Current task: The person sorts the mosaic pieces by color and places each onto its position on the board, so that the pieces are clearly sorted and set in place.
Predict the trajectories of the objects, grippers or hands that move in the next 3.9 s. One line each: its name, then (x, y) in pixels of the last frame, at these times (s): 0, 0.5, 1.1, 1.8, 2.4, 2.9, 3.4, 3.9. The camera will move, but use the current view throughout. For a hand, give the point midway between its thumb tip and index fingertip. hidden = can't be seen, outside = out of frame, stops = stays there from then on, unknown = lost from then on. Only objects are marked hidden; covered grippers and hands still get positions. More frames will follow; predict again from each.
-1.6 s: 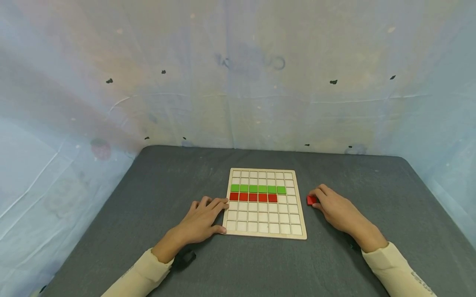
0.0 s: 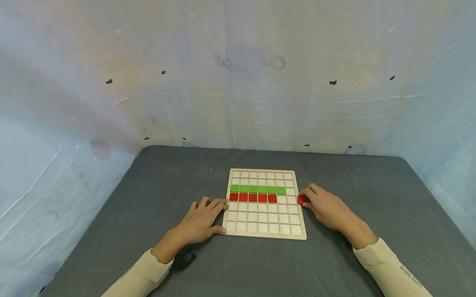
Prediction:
red square mosaic tile: (302, 199) (303, 198) (295, 198) (288, 197) (282, 197) stops
right hand: (298, 202) (298, 201) (291, 200) (284, 199) (278, 200) stops

